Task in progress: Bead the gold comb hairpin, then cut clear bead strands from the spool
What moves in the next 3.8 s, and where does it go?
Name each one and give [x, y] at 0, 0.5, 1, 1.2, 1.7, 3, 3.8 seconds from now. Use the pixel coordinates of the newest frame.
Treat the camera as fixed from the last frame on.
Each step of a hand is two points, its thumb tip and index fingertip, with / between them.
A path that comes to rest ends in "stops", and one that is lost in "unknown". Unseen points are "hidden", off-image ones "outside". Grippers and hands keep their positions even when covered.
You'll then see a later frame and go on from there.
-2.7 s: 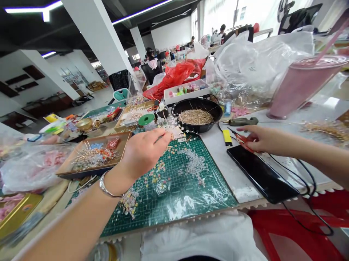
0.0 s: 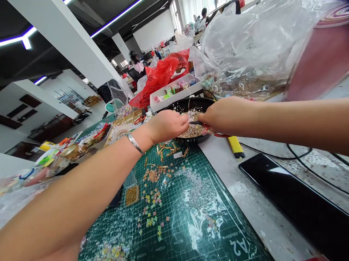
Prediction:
beaded gold comb hairpin: [192, 123] [175, 117] outside hidden outside outside hidden
red-handled pliers: [213, 129] [248, 129] [335, 208] [345, 224] stops
left hand: [183, 125]/[183, 124] [167, 122]/[169, 122] outside unknown
right hand: [217, 126]/[209, 123] [240, 142]/[250, 125] [339, 237]/[308, 209] unknown

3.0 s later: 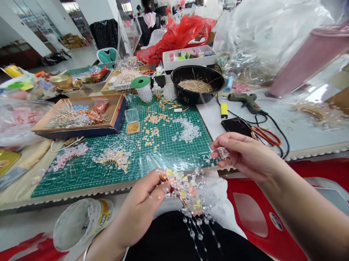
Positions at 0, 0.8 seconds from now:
beaded gold comb hairpin: [187, 194] [202, 205]
left hand: [167, 182]/[169, 193] [185, 195]/[187, 205]
right hand: [219, 140]/[217, 145] [228, 168]/[230, 179]

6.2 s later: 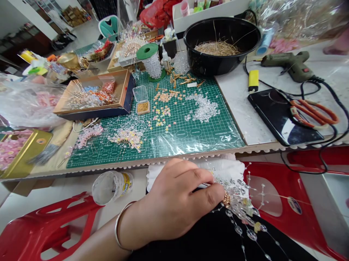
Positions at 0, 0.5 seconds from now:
beaded gold comb hairpin: [234, 199] [226, 200]
left hand: [215, 198]/[223, 193] [215, 189]/[218, 198]

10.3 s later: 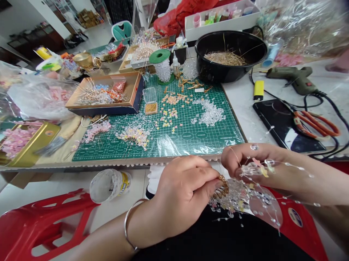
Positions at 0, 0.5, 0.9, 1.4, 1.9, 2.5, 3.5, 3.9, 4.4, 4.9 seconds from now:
beaded gold comb hairpin: [232, 193] [228, 179] [225, 181] [217, 189] [220, 192] [229, 199] [242, 199] [237, 198] [238, 199] [239, 200]
left hand: [220, 182]/[224, 181] [216, 169]/[222, 172] [213, 169]/[218, 173] [206, 177]/[216, 181] [210, 186]/[212, 186] [219, 190]/[216, 192] [204, 177]/[208, 181] [215, 179]/[214, 181] [223, 185]/[226, 190] [218, 175]/[220, 181]
right hand: [237, 172]/[236, 177] [225, 192]/[218, 157] [218, 176]/[218, 169] [216, 182]/[216, 175] [219, 187]/[214, 175] [222, 187]/[220, 182] [236, 184]/[241, 178] [232, 186]/[232, 180] [232, 190]/[230, 182] [234, 188]/[233, 181]

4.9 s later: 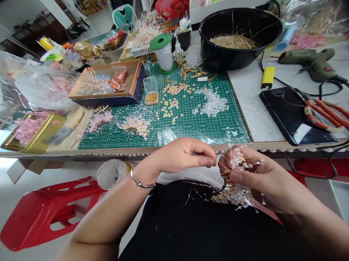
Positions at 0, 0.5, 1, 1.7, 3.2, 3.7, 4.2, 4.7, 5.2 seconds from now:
beaded gold comb hairpin: [233, 187] [240, 186] [236, 188] [234, 187] [232, 162] [251, 158] [253, 171] [233, 91] [232, 98]
left hand: [214, 163]/[215, 169] [192, 154]/[194, 158] [232, 184]/[221, 175] [228, 184]/[224, 184] [188, 169]/[189, 184] [213, 161]/[215, 158] [243, 154]/[234, 169] [221, 112]/[213, 127] [214, 123]/[218, 115]
right hand: [229, 175]/[229, 169] [240, 169]/[241, 165] [235, 175]/[236, 167] [235, 170]/[236, 167] [232, 155]/[230, 150] [249, 145]/[256, 142] [244, 148]/[247, 146] [246, 151]/[234, 137] [237, 119]/[239, 138]

